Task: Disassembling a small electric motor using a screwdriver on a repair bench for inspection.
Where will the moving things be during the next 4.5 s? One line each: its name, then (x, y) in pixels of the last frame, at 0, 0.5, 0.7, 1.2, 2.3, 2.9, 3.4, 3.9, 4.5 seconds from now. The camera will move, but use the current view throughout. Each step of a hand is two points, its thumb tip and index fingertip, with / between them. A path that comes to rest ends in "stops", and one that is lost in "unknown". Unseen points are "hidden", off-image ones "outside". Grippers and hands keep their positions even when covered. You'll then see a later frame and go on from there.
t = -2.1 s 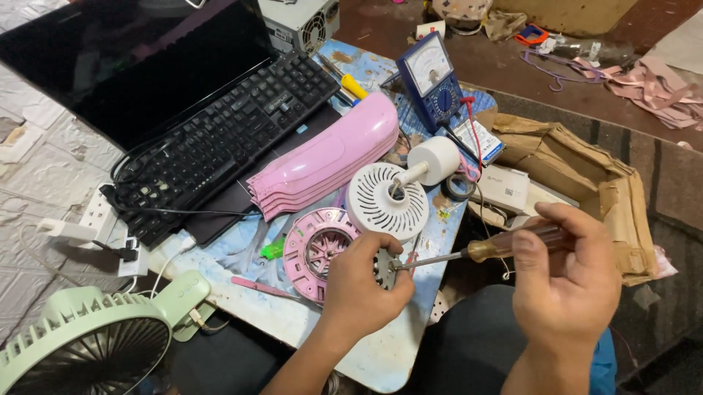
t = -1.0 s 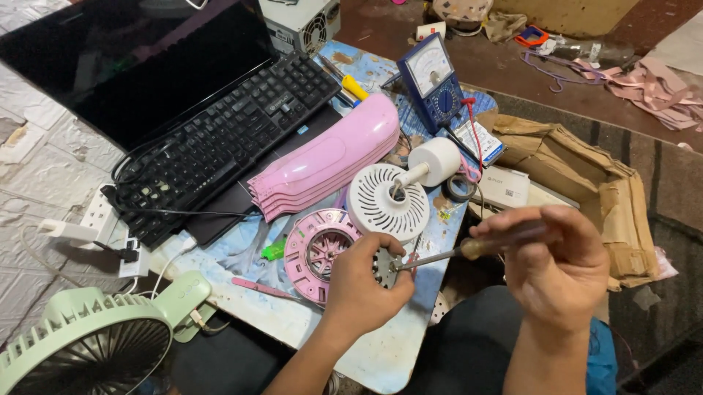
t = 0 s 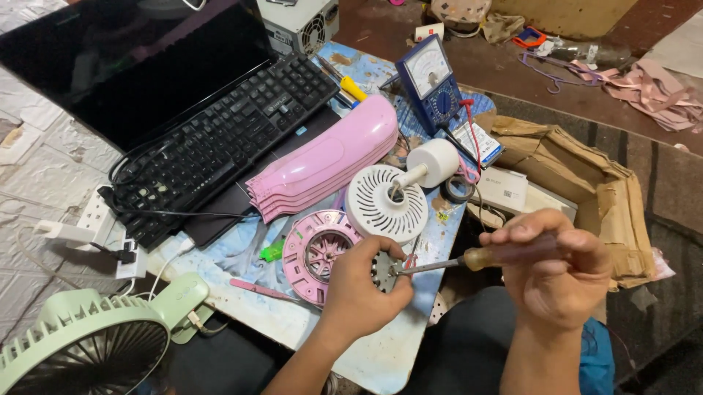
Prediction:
right hand: (554, 264)/(566, 235) (543, 275)/(548, 233) (549, 260)/(572, 219) (548, 270)/(562, 250) (569, 272)/(563, 222) (560, 263)/(561, 207) (563, 250)/(567, 197) (550, 244)/(589, 196) (540, 246)/(601, 189)

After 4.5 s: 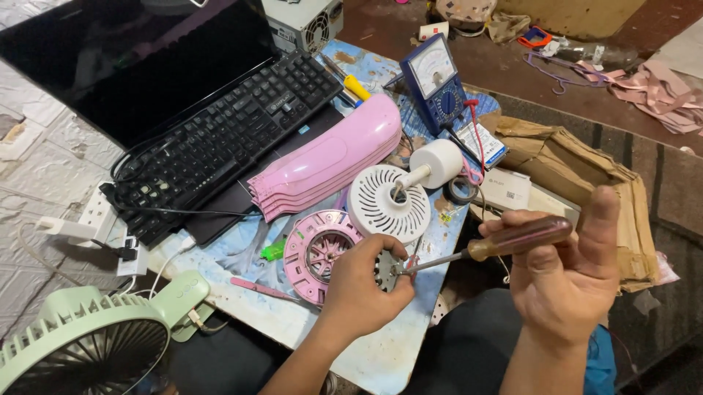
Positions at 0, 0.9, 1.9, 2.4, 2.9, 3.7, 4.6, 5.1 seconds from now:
screwdriver with brown and amber handle: (484, 248) (477, 253) (485, 269) (494, 287) (483, 268) (479, 273) (491, 279) (487, 282)
small electric motor: (383, 270) (380, 271) (385, 276) (398, 282) (386, 277) stops
toothed metal motor cover: (387, 270) (383, 271) (389, 276) (401, 282) (388, 277) (391, 276) (396, 278) (391, 280)
left hand: (405, 277)/(403, 260) (405, 276)/(400, 260) (405, 284)/(406, 268) (418, 290)/(419, 271) (405, 285)/(402, 265) (407, 288)/(410, 271) (407, 288)/(408, 269) (403, 289)/(403, 268)
right hand: (542, 250)/(605, 193) (517, 254)/(554, 207) (502, 249)/(548, 247) (647, 307)/(571, 292) (557, 260)/(569, 201) (544, 287)/(568, 259) (517, 272)/(498, 268) (495, 287)/(477, 269)

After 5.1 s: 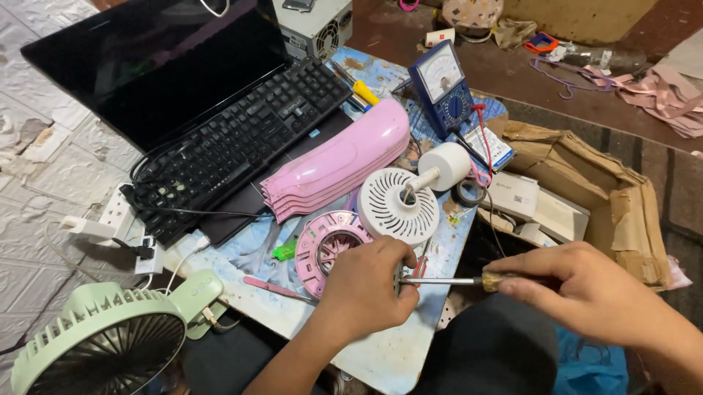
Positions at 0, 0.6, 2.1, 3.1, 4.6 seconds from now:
screwdriver with brown and amber handle: (494, 282) (491, 289) (482, 282) (483, 279) (483, 262)
small electric motor: (397, 280) (393, 278) (387, 270) stops
right hand: (502, 286)/(484, 269) (499, 292)/(488, 302) (497, 304)/(483, 278) (504, 302)/(491, 268) (516, 279)/(521, 216)

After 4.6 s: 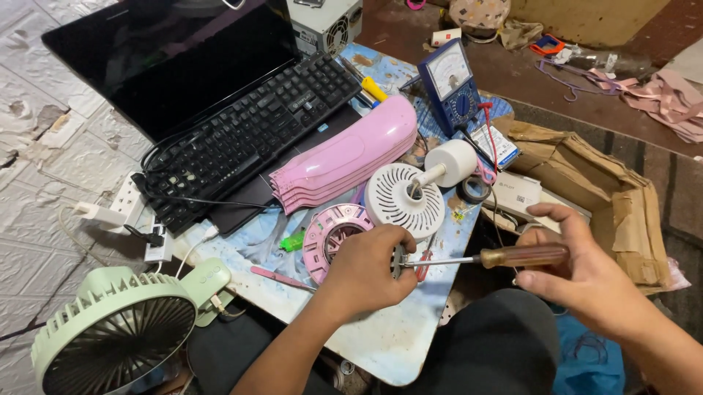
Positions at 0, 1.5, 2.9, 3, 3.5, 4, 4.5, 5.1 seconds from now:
screwdriver with brown and amber handle: (489, 258) (450, 262) (459, 272) (448, 289) (438, 271) (444, 269) (466, 259) (454, 271)
left hand: (408, 272)/(410, 255) (425, 287)/(416, 243) (419, 287)/(409, 231) (413, 281)/(404, 228) (406, 291)/(418, 234) (412, 288)/(425, 235) (418, 282)/(413, 230) (414, 294)/(418, 233)
right hand: (521, 275)/(527, 213) (422, 270)/(423, 263) (447, 277)/(443, 275) (437, 297)/(434, 292) (412, 273)/(416, 267) (421, 269)/(421, 273) (443, 260)/(440, 264) (425, 269)/(422, 264)

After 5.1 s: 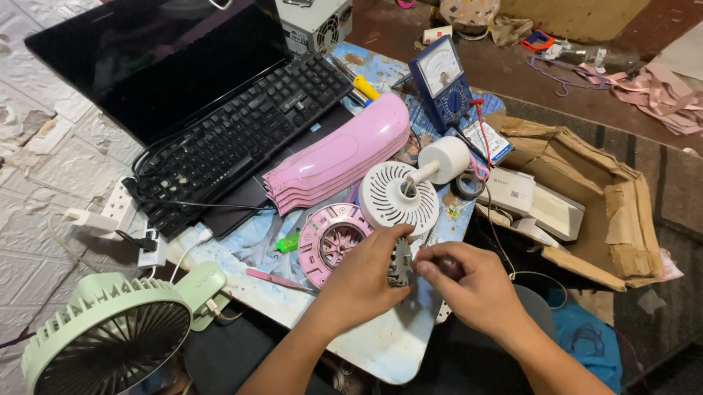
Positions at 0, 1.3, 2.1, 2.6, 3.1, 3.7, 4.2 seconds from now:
screwdriver with brown and amber handle: (449, 268) (459, 276) (486, 264) (456, 268) (464, 263) (479, 258) (471, 253)
small electric motor: (397, 263) (387, 258) (387, 244) (411, 258) (412, 261) (404, 262) (389, 258)
toothed metal motor cover: (402, 262) (394, 257) (396, 240) (420, 257) (430, 258) (457, 241) (448, 243)
left hand: (410, 291)/(412, 230) (415, 291)/(404, 226) (404, 273)/(390, 208) (418, 283)/(421, 226) (412, 287)/(416, 232) (405, 291)/(409, 234) (394, 287)/(390, 230)
right hand: (421, 266)/(418, 261) (438, 280)/(436, 276) (455, 262)/(454, 246) (420, 280)/(421, 231) (435, 276)/(431, 236) (448, 261)/(458, 216) (449, 264)/(460, 233)

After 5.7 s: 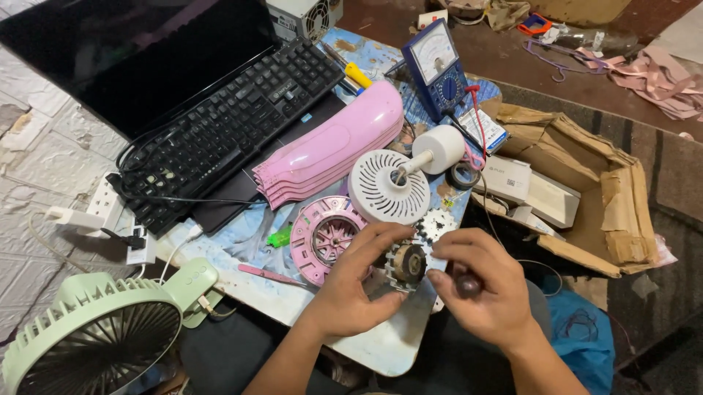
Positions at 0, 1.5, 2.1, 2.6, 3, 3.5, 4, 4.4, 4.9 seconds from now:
screwdriver with brown and amber handle: (467, 284) (461, 286) (470, 276) (474, 273) (474, 273) (474, 271) (477, 279) (485, 282) (482, 276)
small electric motor: (405, 263) (414, 274) (425, 271) (430, 268) (432, 266) (426, 264) (435, 263) (444, 274) (442, 265)
left hand: (401, 290)/(415, 234) (411, 303)/(416, 242) (418, 286)/(417, 245) (408, 271)/(413, 253) (398, 264)/(412, 246) (405, 265)/(409, 241) (408, 271)/(412, 230) (400, 267)/(425, 256) (426, 287)/(430, 245)
right hand: (432, 274)/(435, 255) (431, 297)/(429, 253) (456, 286)/(439, 246) (464, 280)/(442, 244) (464, 276)/(440, 244) (465, 274)/(442, 241) (448, 290)/(434, 231) (467, 302)/(436, 239) (458, 285)/(439, 231)

